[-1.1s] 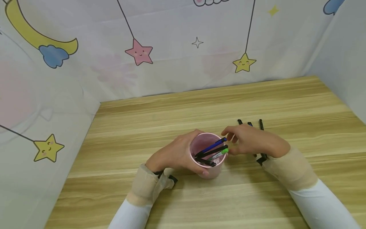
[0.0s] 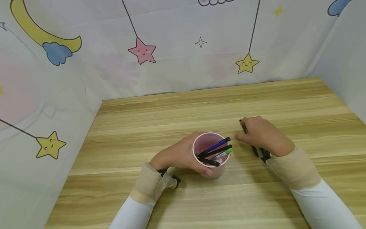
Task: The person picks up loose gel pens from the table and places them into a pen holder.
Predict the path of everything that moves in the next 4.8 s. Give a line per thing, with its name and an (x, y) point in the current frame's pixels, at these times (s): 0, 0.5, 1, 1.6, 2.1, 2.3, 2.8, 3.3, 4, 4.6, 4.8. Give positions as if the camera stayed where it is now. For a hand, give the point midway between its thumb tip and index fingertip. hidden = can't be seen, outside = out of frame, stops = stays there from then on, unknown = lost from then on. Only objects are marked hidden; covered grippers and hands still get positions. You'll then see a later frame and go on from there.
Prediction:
black gel pen: (249, 138) (247, 139) (246, 139) (249, 137) (247, 134) (246, 133) (242, 133) (237, 138) (237, 134) (234, 135) (232, 134)
right hand: (236, 134) (241, 135) (242, 136) (246, 136) (244, 134) (241, 131) (236, 129) (234, 129) (233, 127) (231, 125) (231, 124)

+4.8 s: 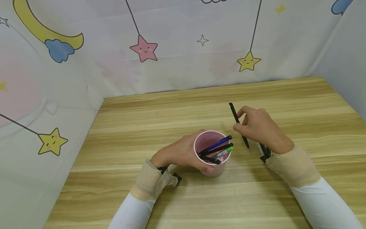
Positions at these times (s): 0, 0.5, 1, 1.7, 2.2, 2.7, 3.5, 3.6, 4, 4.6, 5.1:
black gel pen: (239, 125) (239, 124) (238, 122) (238, 118) (238, 115) (241, 111) (243, 108) (243, 107) (243, 106) (241, 107) (238, 111)
right hand: (233, 122) (233, 121) (233, 120) (234, 117) (235, 115) (237, 111) (238, 107) (238, 107) (239, 106) (236, 106) (233, 111)

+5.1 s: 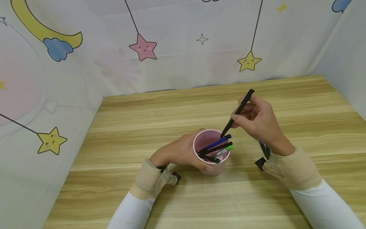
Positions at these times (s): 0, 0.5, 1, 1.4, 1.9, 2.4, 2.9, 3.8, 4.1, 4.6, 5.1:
black gel pen: (237, 113) (225, 132) (210, 142) stops
right hand: (231, 112) (227, 118) (226, 120) (226, 119) (225, 119) (226, 120) (227, 120) (230, 122) (230, 122) (233, 123) (236, 124)

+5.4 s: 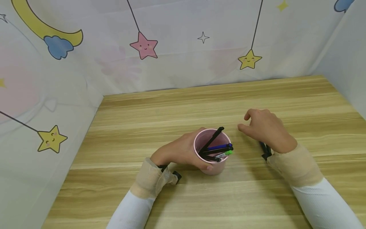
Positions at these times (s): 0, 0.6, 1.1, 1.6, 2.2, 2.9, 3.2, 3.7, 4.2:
blue gel pen with black grip: (262, 144) (262, 144) (262, 144) (260, 139) (259, 137) (258, 137) (257, 135) (255, 133) (254, 131)
right hand: (239, 123) (249, 129) (253, 130) (253, 131) (253, 130) (252, 132) (249, 129) (246, 124) (244, 122)

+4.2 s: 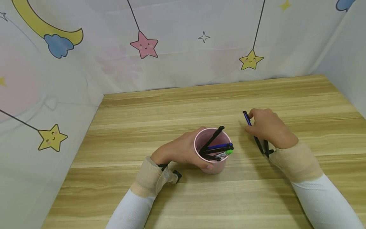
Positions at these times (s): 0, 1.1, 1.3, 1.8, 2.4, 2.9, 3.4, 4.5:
blue gel pen with black grip: (254, 132) (251, 130) (250, 129) (249, 128) (247, 127) (247, 126) (246, 125) (243, 122)
right hand: (244, 123) (241, 120) (241, 120) (240, 119) (240, 117) (240, 116) (239, 115) (238, 112)

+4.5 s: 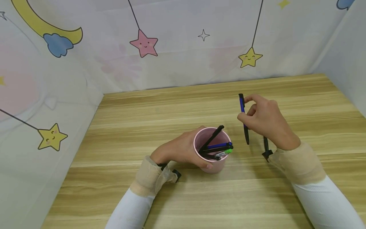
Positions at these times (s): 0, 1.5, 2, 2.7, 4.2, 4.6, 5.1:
blue gel pen with black grip: (244, 119) (242, 114) (241, 113) (241, 111) (243, 109) (240, 113) (235, 120)
right hand: (238, 109) (237, 104) (237, 103) (238, 102) (242, 102) (237, 106) (231, 117)

